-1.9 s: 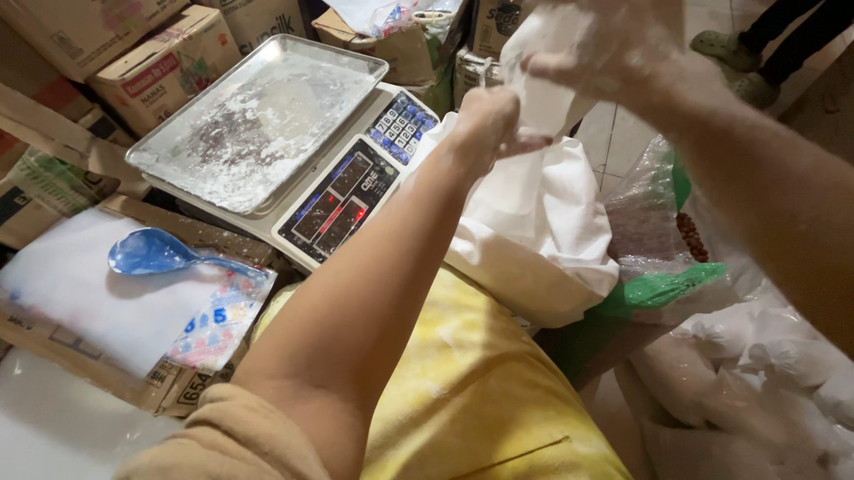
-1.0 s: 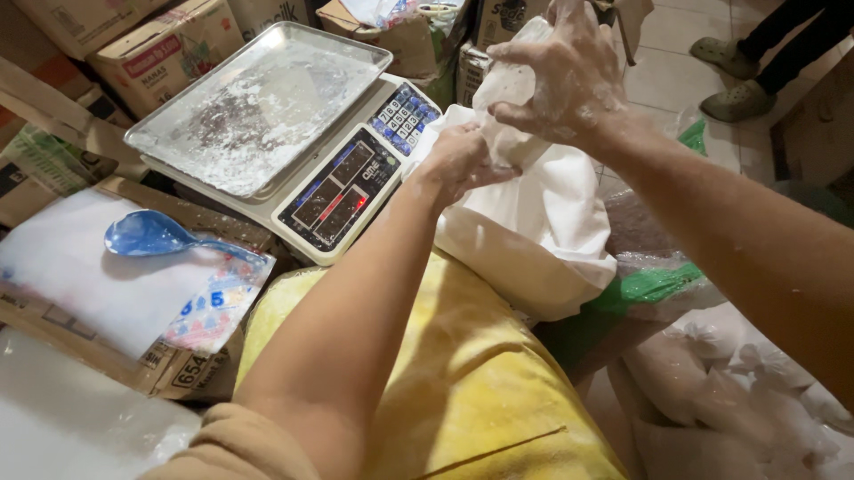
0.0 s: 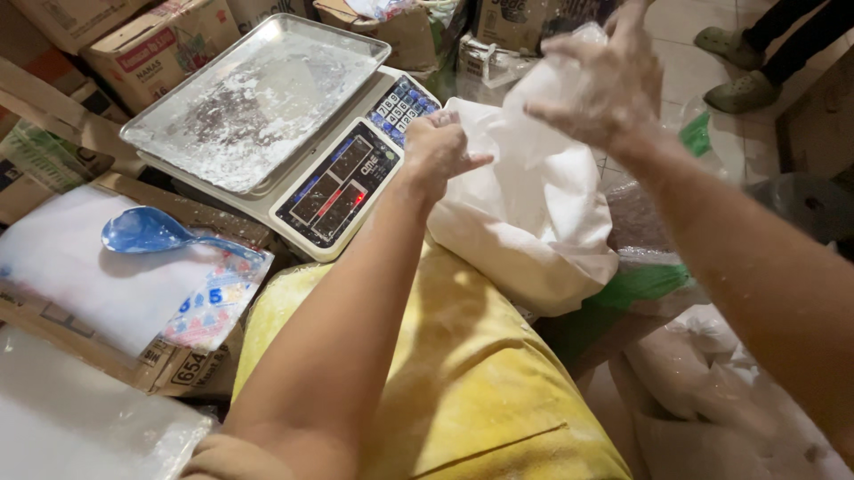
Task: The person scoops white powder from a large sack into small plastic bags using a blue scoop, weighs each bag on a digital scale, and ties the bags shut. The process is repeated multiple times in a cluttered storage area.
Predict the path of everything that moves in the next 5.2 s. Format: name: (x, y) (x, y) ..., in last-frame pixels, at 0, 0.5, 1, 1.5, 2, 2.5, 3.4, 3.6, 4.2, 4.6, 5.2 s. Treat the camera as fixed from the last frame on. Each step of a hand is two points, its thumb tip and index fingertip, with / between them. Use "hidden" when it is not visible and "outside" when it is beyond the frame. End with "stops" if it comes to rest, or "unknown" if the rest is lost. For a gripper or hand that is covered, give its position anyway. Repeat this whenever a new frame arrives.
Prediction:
small clear plastic bag of white powder: (475, 193) (472, 106) (360, 77) (270, 46) (223, 63) (224, 62) (210, 52) stops
clear plastic container: (554, 83) (542, 179) (514, 203) (508, 198) (504, 200) (505, 204) (496, 195) (494, 188) hidden hidden hidden
left hand: (466, 138)/(466, 122) outside outside outside outside outside (323, 153)/(326, 141) (339, 161)/(343, 150) (239, 199)/(241, 186) (160, 257)/(159, 245) (159, 260)/(160, 248)
right hand: (528, 116)/(555, 53) (523, 202)/(540, 150) (508, 225)/(514, 177) (498, 218)/(508, 176) (500, 225)/(505, 180) (498, 226)/(509, 182) (490, 216)/(505, 169) (474, 204)/(498, 164) (256, 171)/(246, 155) (201, 255)/(200, 217) (199, 234)/(199, 220)

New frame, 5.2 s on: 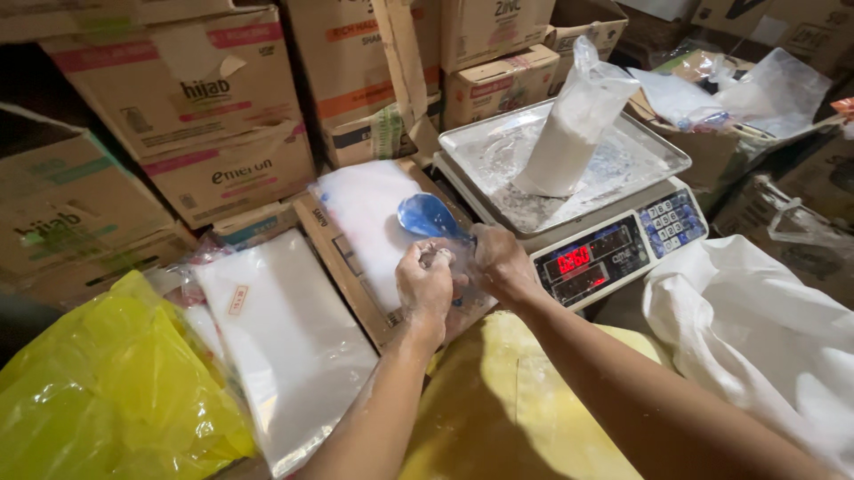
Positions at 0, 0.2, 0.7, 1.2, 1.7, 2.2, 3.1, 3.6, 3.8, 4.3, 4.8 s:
small clear plastic bag of white powder: (574, 129) (574, 129) (574, 129) (582, 113) (578, 111) (579, 112) (579, 117) (574, 128) stops
blue plastic scoop: (430, 219) (434, 199) (518, 64) (652, 31) (608, 85) (645, 71) (657, 75) (718, 122) (778, 219) (836, 345) (836, 342)
left hand: (446, 253)/(447, 244) (452, 245)/(451, 236) (510, 185)/(510, 166) (582, 146)/(546, 121) (591, 135)/(553, 114) (584, 141)/(554, 118) (568, 158)/(554, 137) (633, 184)/(626, 165) (700, 241)/(693, 222) (789, 338)/(783, 319) (776, 328)/(759, 331)
right hand: (471, 246)/(472, 234) (477, 232)/(475, 227) (580, 118)/(577, 104) (715, 44)/(707, 48) (652, 97)/(648, 100) (699, 79)/(706, 83) (718, 91)/(718, 97) (789, 153)/(780, 160) outside outside outside

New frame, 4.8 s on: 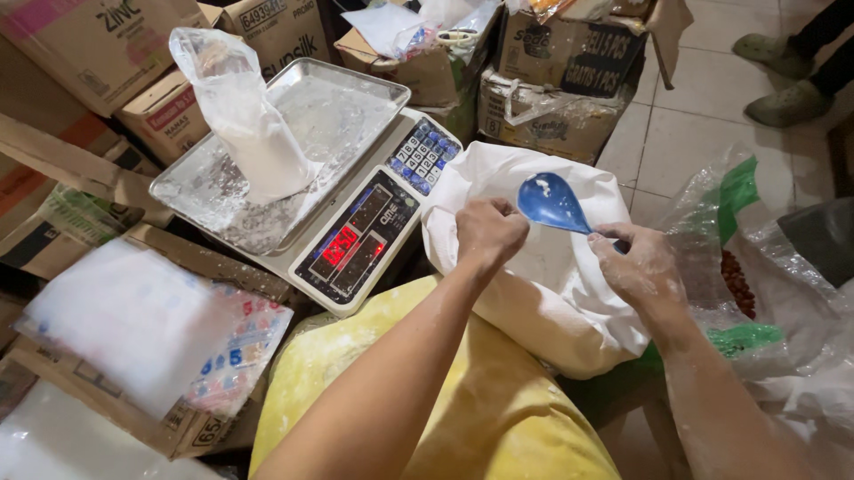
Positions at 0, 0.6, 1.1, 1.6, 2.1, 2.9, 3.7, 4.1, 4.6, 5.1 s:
small clear plastic bag of white powder: (248, 124) (248, 124) (248, 124) (248, 124) (248, 124) (248, 124) (254, 118) (250, 122) (319, 253) (349, 312)
blue plastic scoop: (555, 205) (565, 219) (573, 227) (547, 202) (154, 333) (103, 354) stops
left hand: (519, 214)/(516, 220) (512, 202)/(508, 200) (524, 206)/(516, 205) (504, 203)/(496, 222) (396, 262)/(415, 278) (335, 275)/(346, 279) (229, 66)/(231, 83) (186, 31)/(203, 40) (270, 180)/(238, 161) (299, 246)/(304, 242)
right hand: (595, 237)/(601, 230) (612, 249)/(618, 243) (611, 263)/(626, 249) (597, 239)/(607, 229) (272, 293)/(284, 289) (212, 295)/(219, 278) (264, 75)/(267, 72) (261, 32)/(261, 24) (355, 146)/(353, 139) (380, 305)/(384, 246)

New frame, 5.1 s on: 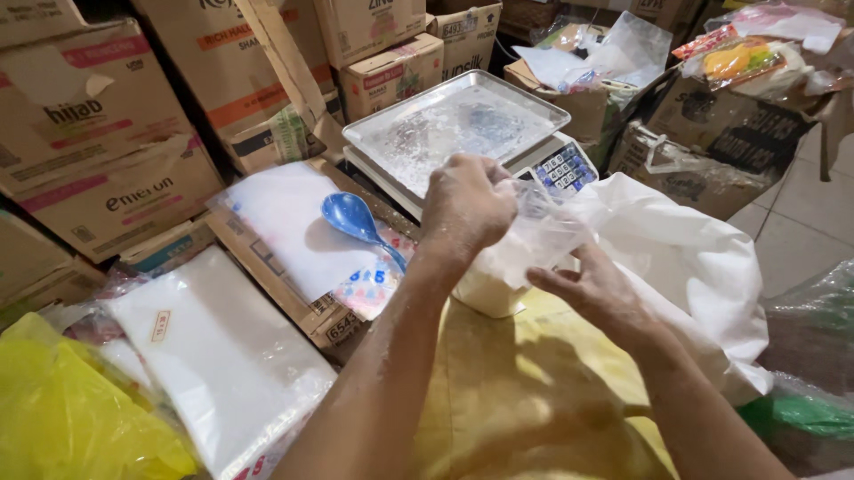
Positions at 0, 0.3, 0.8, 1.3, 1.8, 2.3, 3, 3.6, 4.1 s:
small clear plastic bag of white powder: (514, 260) (508, 289) (525, 259) (503, 276) (498, 284) (504, 304) (496, 313) (504, 328) (511, 321)
left hand: (510, 189)/(508, 189) (551, 203)/(553, 202) (537, 268)/(521, 216) (502, 209)/(518, 231) (495, 197)/(505, 213) (530, 233)/(532, 248) (505, 261)/(503, 274) (531, 261)/(531, 277) (531, 255)/(533, 256)
right hand: (541, 262)/(551, 221) (526, 245)/(523, 228) (523, 233)/(511, 219) (535, 219)/(530, 200) (555, 214)/(535, 210) (536, 222)/(512, 210) (538, 223)/(538, 228) (563, 227)/(568, 231) (570, 225)/(563, 227)

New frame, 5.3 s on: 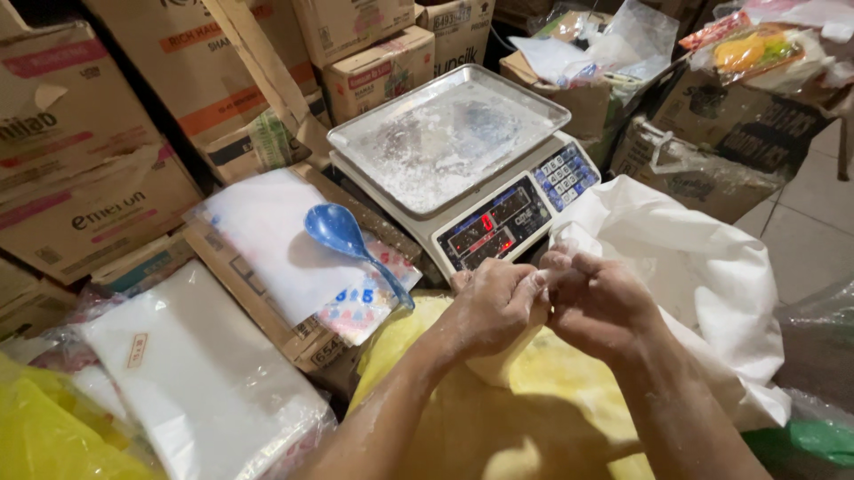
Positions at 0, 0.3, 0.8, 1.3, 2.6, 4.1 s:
small clear plastic bag of white powder: (504, 353) (497, 362) (501, 363) (490, 355) (471, 313) (456, 298)
left hand: (537, 279)/(535, 298) (550, 278)/(556, 290) (552, 280)/(551, 305) (560, 283)/(560, 302) (554, 264)/(552, 287) (502, 206)/(499, 234)
right hand: (572, 251)/(563, 257) (585, 255)/(579, 255) (580, 255)/(576, 258) (582, 252)/(580, 256) (596, 229)/(568, 233) (626, 185)/(622, 163)

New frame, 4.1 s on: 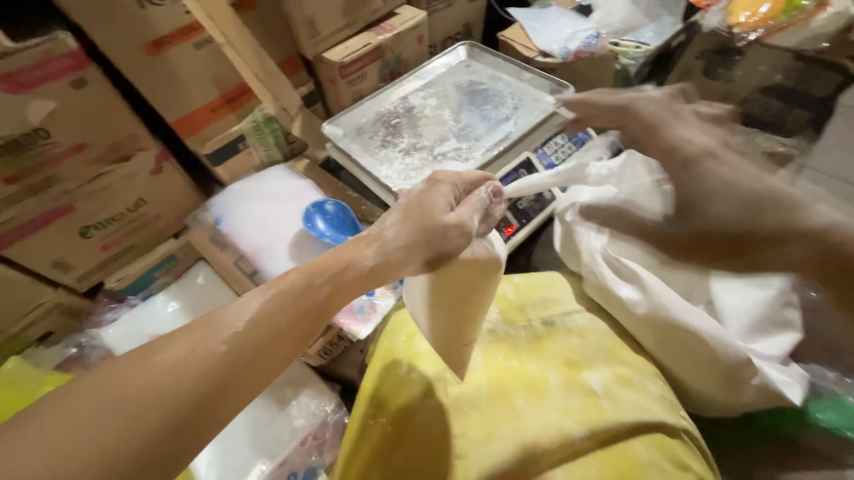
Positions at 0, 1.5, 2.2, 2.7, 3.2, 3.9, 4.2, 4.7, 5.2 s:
small clear plastic bag of white powder: (456, 291) (477, 288) (512, 350) (523, 323) (493, 346) (499, 340) (497, 342) (495, 343) (488, 349)
left hand: (500, 193)/(499, 222) (502, 233)/(514, 223) (520, 286)/(530, 277) (516, 302)/(504, 254) (479, 267)/(466, 252) (490, 281)/(492, 274) (498, 290)/(491, 278) (494, 288)/(489, 287) (487, 263)/(479, 263)
right hand: (632, 164)/(629, 138) (554, 217)/(527, 226) (549, 257)/(532, 276) (511, 280)/(508, 260) (498, 281)/(495, 273) (511, 279)/(537, 256) (512, 282)/(543, 262) (508, 299)/(501, 284) (492, 290)/(492, 284)

